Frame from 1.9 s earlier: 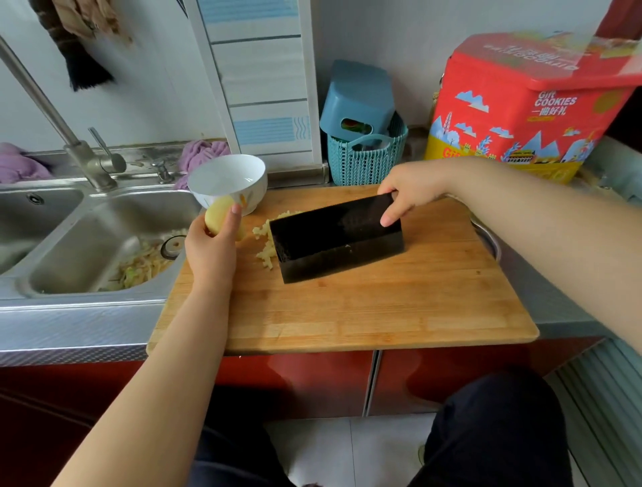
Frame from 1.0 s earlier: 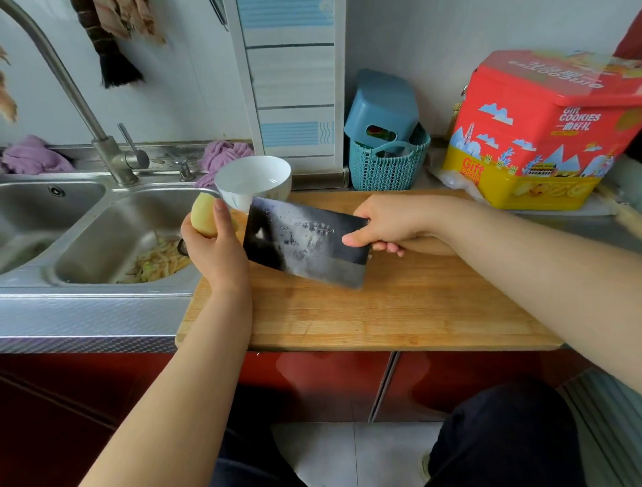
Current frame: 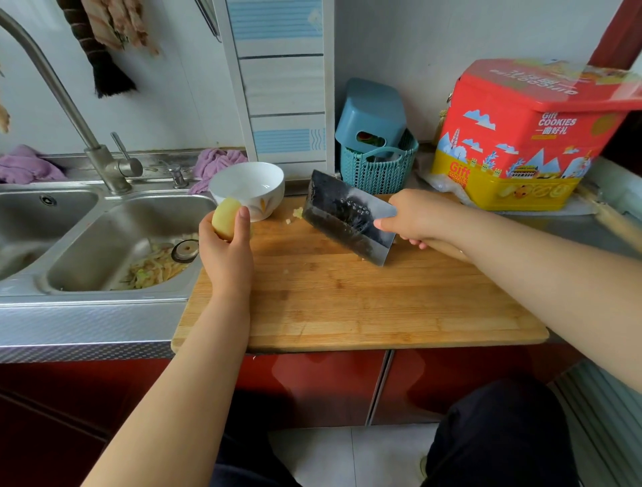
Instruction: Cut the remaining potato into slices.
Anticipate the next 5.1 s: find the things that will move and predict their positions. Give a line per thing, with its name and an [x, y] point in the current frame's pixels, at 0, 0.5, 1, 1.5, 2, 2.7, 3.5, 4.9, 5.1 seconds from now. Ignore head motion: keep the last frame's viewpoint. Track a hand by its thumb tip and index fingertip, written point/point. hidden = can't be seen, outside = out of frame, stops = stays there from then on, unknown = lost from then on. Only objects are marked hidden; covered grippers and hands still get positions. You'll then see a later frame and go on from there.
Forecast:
cleaver with wooden handle: [353, 218] [311, 250] [351, 232] [369, 212] [396, 195] [419, 241] [427, 217] [359, 246] [358, 248]
peeled potato half: [227, 218] [219, 219] [225, 219] [256, 225] [302, 273] [301, 274] [299, 275] [341, 286] [343, 283]
pile of diced potato: [298, 214] [332, 214] [295, 215] [304, 213] [365, 219] stops
left hand: [241, 208]/[224, 211] [232, 208]/[219, 214] [240, 210]/[223, 212] [274, 220]/[253, 213] [321, 275]/[316, 254] [418, 226]/[420, 207] [336, 186]/[326, 211] [336, 291]/[347, 268] [338, 287]/[342, 261]
right hand: [375, 220]/[397, 229] [337, 250]/[351, 249] [378, 233]/[396, 236] [399, 206]/[404, 194] [434, 204]/[459, 212] [445, 239]/[439, 233] [472, 241]/[482, 233] [390, 245]/[408, 247] [379, 253]/[400, 264]

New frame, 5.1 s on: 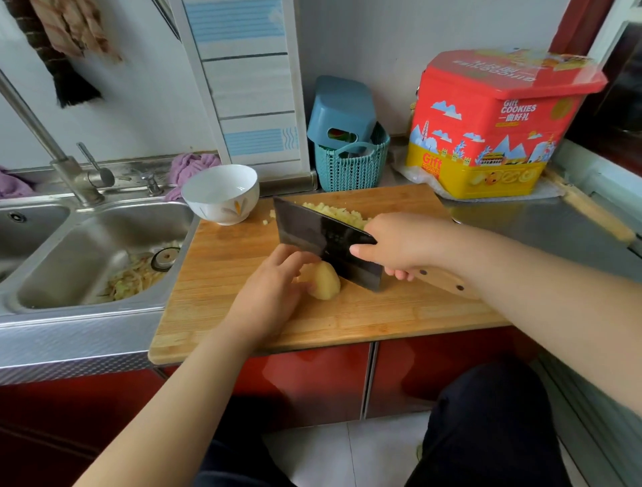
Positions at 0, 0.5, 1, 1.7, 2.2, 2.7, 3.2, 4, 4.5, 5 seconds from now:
cleaver with wooden handle: [331, 244] [336, 239] [327, 242] [325, 250] [324, 249] [320, 245] [314, 234] [311, 244] [308, 232] [305, 245]
peeled potato half: [321, 280] [322, 280] [307, 273] [307, 279] [315, 286] stops
left hand: [315, 284]/[317, 258] [326, 299]/[336, 250] [294, 283]/[297, 251] [303, 268]/[302, 260] [312, 272]/[306, 266] [308, 257]/[308, 256] [304, 259]/[305, 259] [305, 263]/[301, 265] stops
right hand: [352, 247]/[374, 256] [370, 249]/[376, 245] [358, 244]/[375, 247] [351, 273]/[356, 263] [363, 265]/[363, 271] [358, 260]/[362, 269] [349, 249]/[350, 247] [345, 263]/[352, 269] [345, 250]/[349, 254] [343, 266]/[346, 274]

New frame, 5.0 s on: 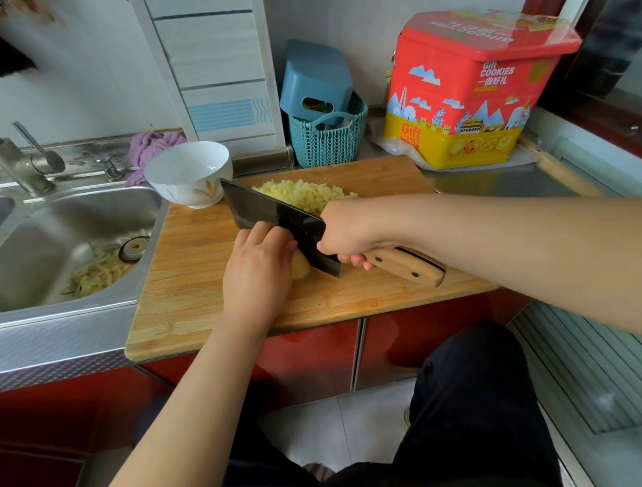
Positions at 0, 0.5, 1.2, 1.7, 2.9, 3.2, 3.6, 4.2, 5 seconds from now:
cleaver with wooden handle: [288, 223] [291, 217] [286, 208] [285, 224] [285, 211] [281, 215] [284, 223] [286, 213] [283, 224]
left hand: [286, 241]/[285, 243] [285, 240]/[282, 245] [284, 242]/[282, 242] [285, 242]/[282, 243] [281, 246]/[281, 243] [280, 245]/[280, 244] [279, 246]/[278, 247] stops
right hand: [329, 242]/[333, 251] [326, 233]/[336, 237] [327, 225]/[334, 224] [328, 243]/[337, 250] [327, 226]/[336, 226] [322, 232]/[327, 232] [324, 243]/[333, 249] [326, 229]/[333, 234] [322, 243]/[324, 241]

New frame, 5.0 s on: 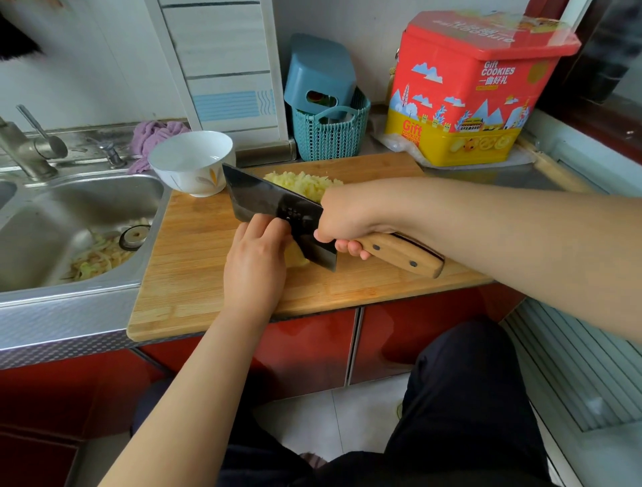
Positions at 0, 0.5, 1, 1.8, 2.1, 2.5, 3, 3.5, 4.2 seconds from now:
cleaver with wooden handle: [286, 212] [292, 215] [285, 199] [279, 200] [279, 214] [284, 213] [308, 232] [330, 236] [330, 251]
thin potato slices: hidden hidden [308, 250] [308, 250] [298, 197] [307, 196] [319, 203] [323, 219] [339, 220]
left hand: [277, 238]/[281, 235] [280, 236]/[279, 238] [277, 237]/[278, 236] [275, 239]/[280, 233] [276, 238]/[280, 235] [276, 238]/[280, 236] [304, 192]/[309, 192] [322, 218]/[304, 241] [331, 218]/[323, 227]
right hand: [324, 232]/[325, 230] [324, 232]/[339, 238] [320, 216]/[331, 221] [320, 214]/[325, 215] [320, 238]/[327, 248] [320, 238]/[329, 242] [318, 237]/[329, 242] [330, 259]/[346, 230] [335, 271]/[349, 247]

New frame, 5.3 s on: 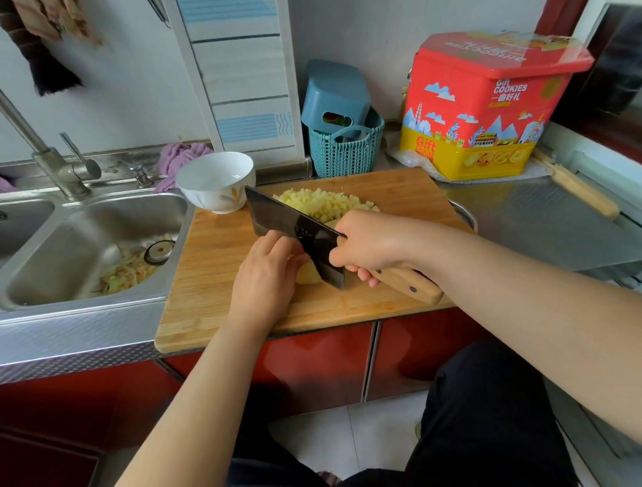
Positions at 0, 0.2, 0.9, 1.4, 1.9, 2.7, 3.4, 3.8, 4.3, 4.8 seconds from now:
cleaver with wooden handle: [299, 234] [297, 220] [288, 221] [303, 231] [294, 218] [289, 227] [291, 215] [289, 216] [286, 221] [287, 233]
left hand: [303, 252]/[296, 253] [295, 255]/[296, 252] [293, 257]/[294, 253] stops
right hand: [337, 256]/[343, 260] [339, 241]/[344, 247] [327, 234]/[337, 248] [340, 258]/[345, 265] [336, 242]/[345, 254] [327, 250]/[335, 266] [334, 237]/[344, 251] [330, 237]/[337, 246] [326, 241]/[332, 252] [324, 257]/[334, 273]

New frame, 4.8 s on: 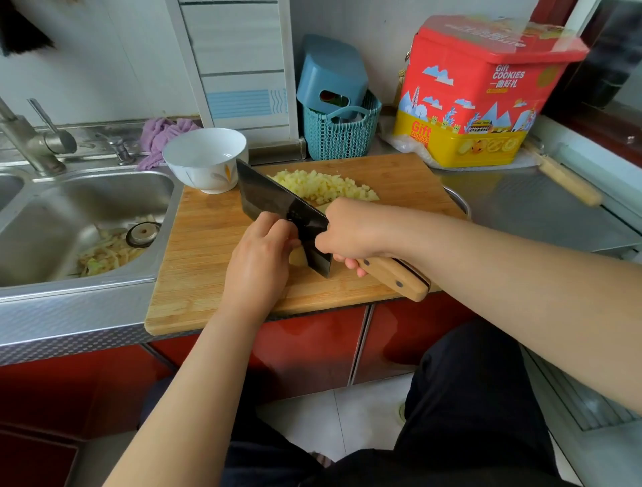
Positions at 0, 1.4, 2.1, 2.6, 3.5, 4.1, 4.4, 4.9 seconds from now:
cleaver with wooden handle: [288, 212] [315, 186] [304, 190] [305, 189] [294, 197] [299, 205] [300, 183] [296, 187]
peeled potato half: [297, 256] [309, 246] stops
left hand: [287, 240]/[288, 237] [307, 237]/[302, 226] [301, 235]/[297, 231] [299, 236]/[296, 232] [296, 237]/[294, 232] [302, 241]/[301, 230] [299, 236]/[296, 230] [297, 237]/[295, 235]
right hand: [325, 238]/[336, 254] [356, 214]/[364, 218] [344, 214]/[353, 222] [345, 212]/[354, 222] [334, 222]/[342, 236] [335, 230]/[343, 243] [336, 207]/[345, 216] [334, 211]/[340, 219]

